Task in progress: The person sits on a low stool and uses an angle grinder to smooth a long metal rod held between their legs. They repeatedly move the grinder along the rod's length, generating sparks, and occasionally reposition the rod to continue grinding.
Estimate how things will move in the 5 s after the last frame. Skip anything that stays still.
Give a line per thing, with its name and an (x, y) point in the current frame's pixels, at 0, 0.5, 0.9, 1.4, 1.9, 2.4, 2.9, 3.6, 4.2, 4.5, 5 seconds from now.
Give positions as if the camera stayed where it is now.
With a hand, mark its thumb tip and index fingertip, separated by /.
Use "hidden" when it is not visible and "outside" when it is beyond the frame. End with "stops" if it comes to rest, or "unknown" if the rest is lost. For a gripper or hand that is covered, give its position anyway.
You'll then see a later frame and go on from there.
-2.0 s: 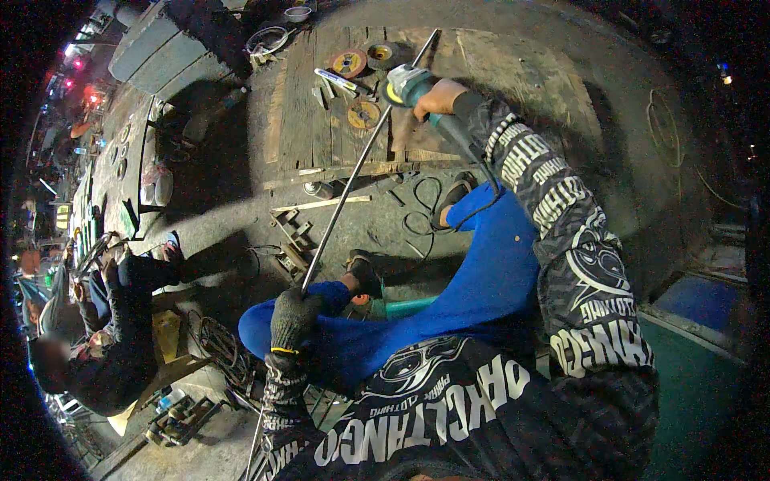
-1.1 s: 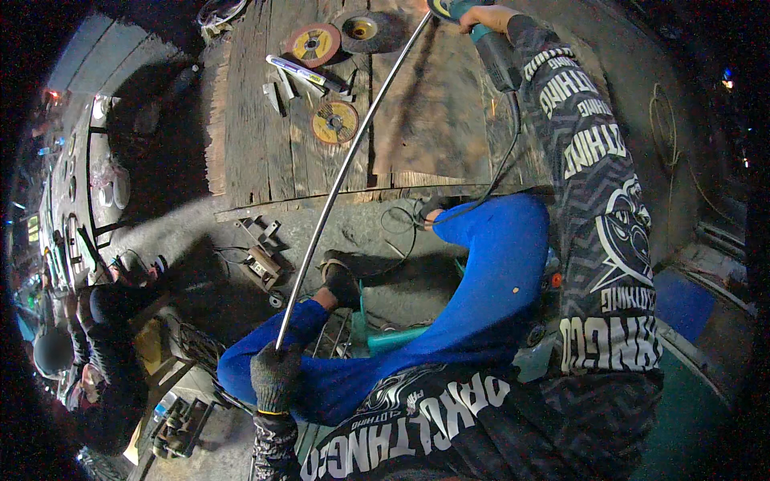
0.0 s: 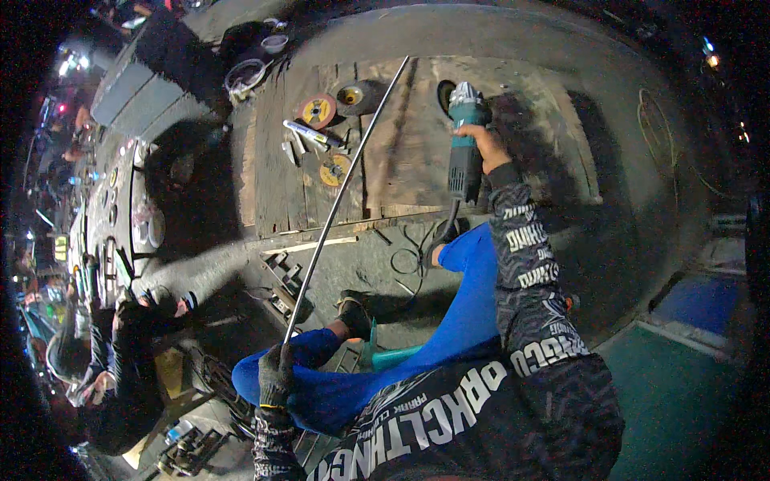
teal angle grinder: (466, 135) (498, 154) (477, 146) (454, 174) (427, 204) (420, 185) (405, 204) (424, 211) (457, 158) (472, 126) (488, 79)
long metal rod: (325, 234) (330, 247) (323, 277) (343, 274) (368, 253) (356, 240) (352, 248) (357, 272) (368, 263) (376, 260) (387, 248)
left hand: (289, 347)/(291, 350) (295, 323)/(292, 329) (301, 328)/(300, 332) (349, 297)/(340, 293) (357, 282)/(355, 290) (358, 262)/(353, 260) (358, 277)/(352, 272) (348, 295)/(347, 296) (346, 316)/(344, 327) (346, 333)/(340, 343) (340, 344)/(336, 348)
right hand: (458, 126)/(455, 129) (493, 145)/(485, 148) (469, 143)/(469, 141) (444, 189)/(452, 183) (420, 220)/(428, 195) (414, 209)/(424, 191) (402, 228)/(414, 204) (425, 234)/(439, 211) (456, 178)/(467, 166) (464, 142)/(473, 137) (479, 84)/(473, 86)

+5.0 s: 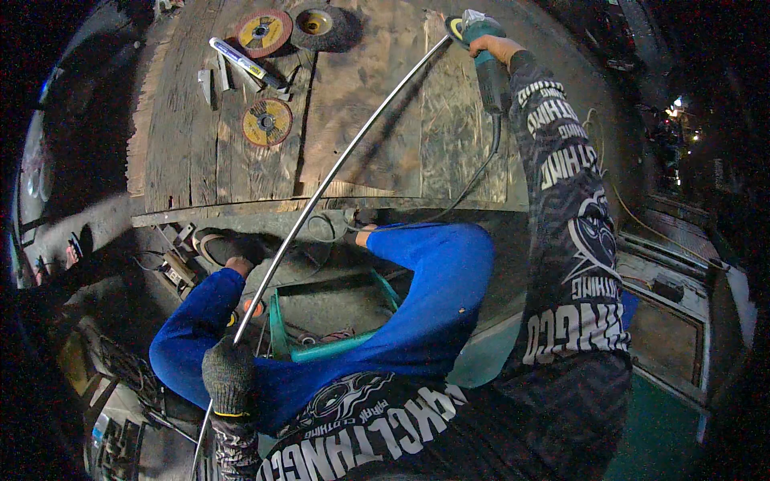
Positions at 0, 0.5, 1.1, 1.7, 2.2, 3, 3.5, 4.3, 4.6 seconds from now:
teal angle grinder: (486, 54) (468, 62) (406, 98) (356, 153) (321, 185) (317, 194) (367, 155) (476, 68) (490, 55)
long metal rod: (303, 216) (277, 246) (255, 251) (248, 246) (245, 232) (246, 229) (250, 242) (284, 243) (297, 234)
left hand: (244, 339)/(238, 341) (243, 334)/(237, 335) (248, 280)/(242, 278) (260, 269)/(252, 263) (252, 260)/(251, 248) (249, 259)/(250, 249) (253, 269)/(247, 262) (249, 333)/(243, 331) (249, 344)/(243, 341)
right hand: (473, 55)/(464, 54) (453, 61)/(444, 62) (387, 110)/(388, 104) (339, 184)/(367, 152) (309, 218)/(329, 181) (312, 227)/(327, 193) (355, 182)/(380, 157) (459, 72)/(458, 71) (475, 52)/(475, 54)

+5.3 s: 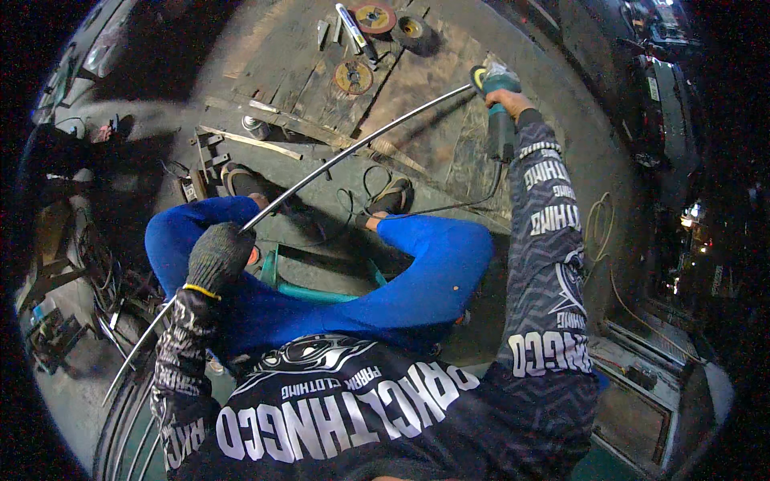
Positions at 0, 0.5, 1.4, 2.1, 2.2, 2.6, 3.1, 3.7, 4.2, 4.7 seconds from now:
teal angle grinder: (499, 105) (439, 114) (356, 142) (349, 145) (350, 146) (358, 144) (373, 137) (410, 127) (443, 117) (489, 109)
long metal rod: (280, 201) (276, 182) (276, 166) (275, 163) (275, 163) (274, 165) (272, 166) (270, 174) (268, 182) (275, 190)
left hand: (249, 235)/(237, 242) (269, 204)/(263, 203) (270, 195)/(265, 190) (269, 198)/(266, 189) (269, 198)/(266, 188) (269, 199)/(266, 188) (265, 186)/(256, 187) (264, 200)/(258, 194) (261, 208)/(247, 208) (250, 222)/(234, 229)
right hand: (489, 103)/(482, 102) (421, 126)/(433, 118) (340, 167)/(364, 147) (337, 167)/(361, 155) (339, 167)/(363, 154) (348, 170)/(370, 154) (360, 159)/(383, 148) (391, 145)/(413, 136) (421, 127)/(426, 123) (471, 109)/(471, 113)

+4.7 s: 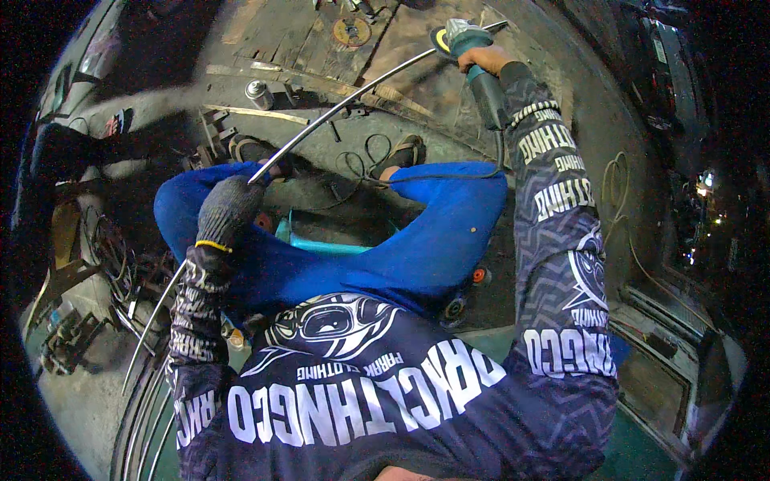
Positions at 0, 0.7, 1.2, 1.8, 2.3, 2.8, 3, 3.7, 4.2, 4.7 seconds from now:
teal angle grinder: (476, 63) (510, 54) (516, 46) (506, 53) (458, 65) (387, 87) (365, 98) (360, 104) (407, 87) (462, 69)
long metal rod: (285, 150) (314, 149) (327, 154) (297, 164) (285, 150) (279, 138) (279, 134) (279, 133) (283, 139) (300, 142)
left hand: (263, 180)/(247, 193) (241, 221)/(232, 221) (232, 243)/(226, 236) (257, 217)/(243, 225) (272, 175)/(260, 182) (270, 159)/(268, 157) (270, 150)/(264, 155) (266, 165)/(267, 160) (266, 165)/(254, 158) (264, 182)/(252, 194)
right hand: (460, 64)/(460, 69) (496, 49)/(496, 52) (504, 43)/(504, 49) (493, 47)/(493, 50) (441, 69)/(447, 70) (371, 105)/(392, 96) (355, 117)/(376, 106) (351, 129)/(371, 112) (394, 102)/(416, 96) (449, 78)/(455, 76)

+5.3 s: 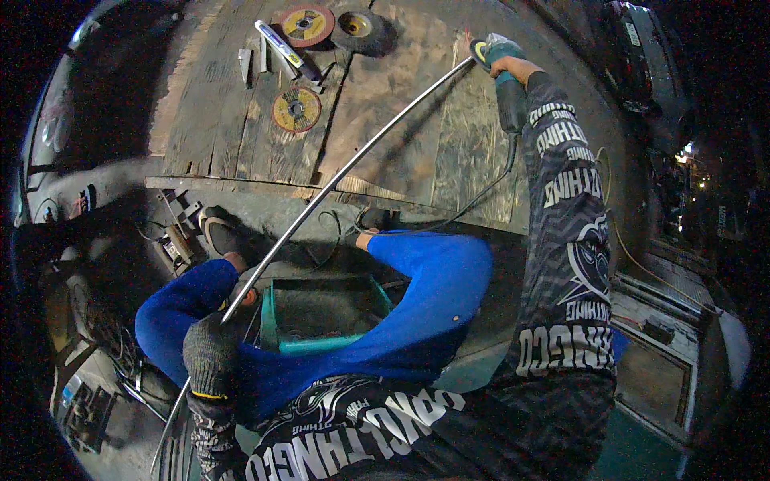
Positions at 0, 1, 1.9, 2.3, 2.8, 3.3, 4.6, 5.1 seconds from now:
teal angle grinder: (505, 75) (474, 75) (389, 121) (355, 147) (317, 167) (324, 176) (475, 91) (509, 77)
long metal rod: (297, 222) (272, 225) (252, 214) (248, 209) (247, 194) (247, 197) (274, 223) (295, 225)
left hand: (236, 321)/(225, 320) (235, 299)/(224, 300) (241, 251)/(230, 242) (238, 243)/(229, 235) (237, 227)/(228, 225) (237, 239)/(231, 232) (231, 293)/(223, 299) (238, 316)/(225, 322)
right hand: (496, 75)/(486, 74) (461, 75)/(456, 79) (370, 139)/(381, 123) (337, 171)/(363, 151) (307, 196)/(335, 170) (312, 208)/(342, 180) (458, 101)/(456, 99) (496, 76)/(493, 77)

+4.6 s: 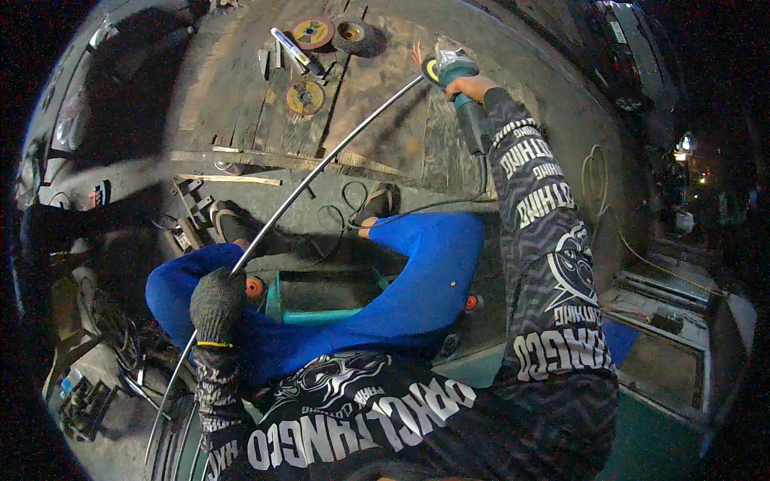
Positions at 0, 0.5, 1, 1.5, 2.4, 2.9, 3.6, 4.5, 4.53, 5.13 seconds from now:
teal angle grinder: (461, 89) (492, 75) (497, 80) (462, 83) (361, 137) (330, 164) (363, 144) (475, 86) (478, 84) (487, 70)
long metal rod: (283, 208) (301, 212) (302, 219) (268, 227) (263, 206) (255, 202) (262, 202) (294, 215) (296, 213) (305, 201)
left hand: (240, 273)/(232, 280) (245, 294)/(232, 303) (244, 304)/(229, 308) (240, 273)/(231, 281) (249, 239)/(239, 232) (250, 227)/(241, 220) (249, 237)/(241, 227) (248, 283)/(238, 289) (248, 283)/(238, 289) (241, 295)/(231, 300)
right hand: (446, 99)/(445, 98) (480, 75)/(478, 77) (490, 77)/(478, 73) (452, 87)/(446, 86) (350, 160)/(373, 143) (318, 193)/(341, 167) (353, 167)/(375, 151) (461, 90)/(460, 88) (463, 88)/(462, 85) (479, 67)/(472, 71)

